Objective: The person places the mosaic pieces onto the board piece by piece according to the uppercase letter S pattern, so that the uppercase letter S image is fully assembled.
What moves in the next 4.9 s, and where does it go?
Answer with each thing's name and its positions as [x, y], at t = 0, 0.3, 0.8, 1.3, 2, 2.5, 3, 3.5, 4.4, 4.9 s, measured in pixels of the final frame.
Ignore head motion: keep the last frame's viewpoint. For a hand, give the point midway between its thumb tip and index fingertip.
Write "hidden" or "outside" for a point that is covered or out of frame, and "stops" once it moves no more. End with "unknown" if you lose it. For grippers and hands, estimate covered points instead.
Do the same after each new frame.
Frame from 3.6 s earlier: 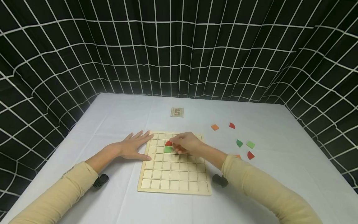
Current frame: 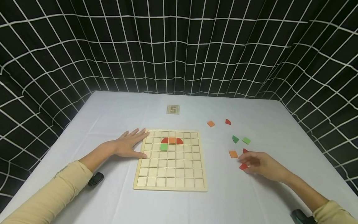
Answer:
red quarter-circle mosaic piece: [243, 167] [244, 167] [245, 161] [235, 151] [212, 148] [196, 148] [185, 150] [174, 153] [165, 154] [163, 154]
right hand: [245, 166] [246, 166] [246, 163] [236, 153] [213, 150] [198, 151] [188, 151] [177, 156] [168, 155] [167, 154]

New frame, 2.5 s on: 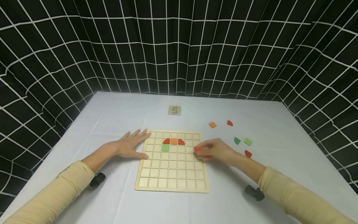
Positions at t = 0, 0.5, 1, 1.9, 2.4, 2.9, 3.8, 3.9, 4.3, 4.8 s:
red quarter-circle mosaic piece: [197, 149] [187, 150] [176, 154] [167, 155] stops
right hand: [199, 152] [190, 152] [179, 157] [169, 156] [169, 155] [171, 150] [179, 146] [181, 144] [195, 135] [211, 127]

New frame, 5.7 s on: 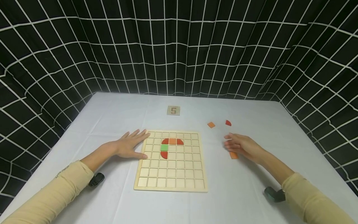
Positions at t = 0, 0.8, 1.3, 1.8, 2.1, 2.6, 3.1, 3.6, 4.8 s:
orange square mosaic piece: [234, 156] [234, 156] [235, 155] [235, 155] [237, 155] [234, 149] [224, 148] [211, 149] [187, 153]
right hand: [230, 137] [237, 148] [237, 156] [236, 156] [236, 155] [235, 150] [224, 147] [212, 149] [188, 153]

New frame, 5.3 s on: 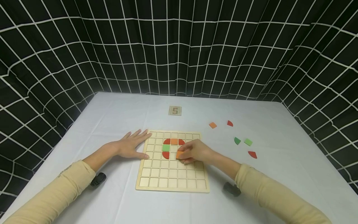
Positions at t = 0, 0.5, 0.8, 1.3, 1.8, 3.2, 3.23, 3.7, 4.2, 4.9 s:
right hand: [182, 155] [178, 156] [177, 156] [177, 155] [187, 144] [233, 122] [234, 122] [245, 127] [246, 132] [240, 139]

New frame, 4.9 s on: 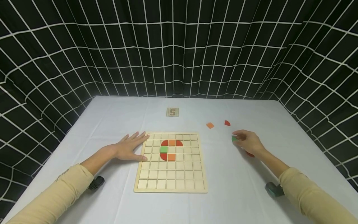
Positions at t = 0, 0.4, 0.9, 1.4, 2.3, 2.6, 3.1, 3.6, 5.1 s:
dark green quarter-circle mosaic piece: [234, 139] [233, 139] [233, 139] [230, 137] [218, 139] [213, 139] [209, 138] [203, 141] [181, 152]
right hand: [237, 138] [236, 139] [235, 140] [232, 139] [219, 140] [215, 140] [208, 141] [204, 142] [184, 151]

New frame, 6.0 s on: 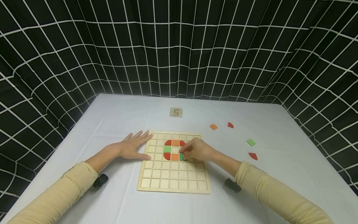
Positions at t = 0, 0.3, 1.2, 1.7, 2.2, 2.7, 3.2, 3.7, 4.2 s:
right hand: [185, 156] [184, 155] [200, 136] [222, 126] [243, 125] [254, 125] [259, 127] [256, 135] [253, 139]

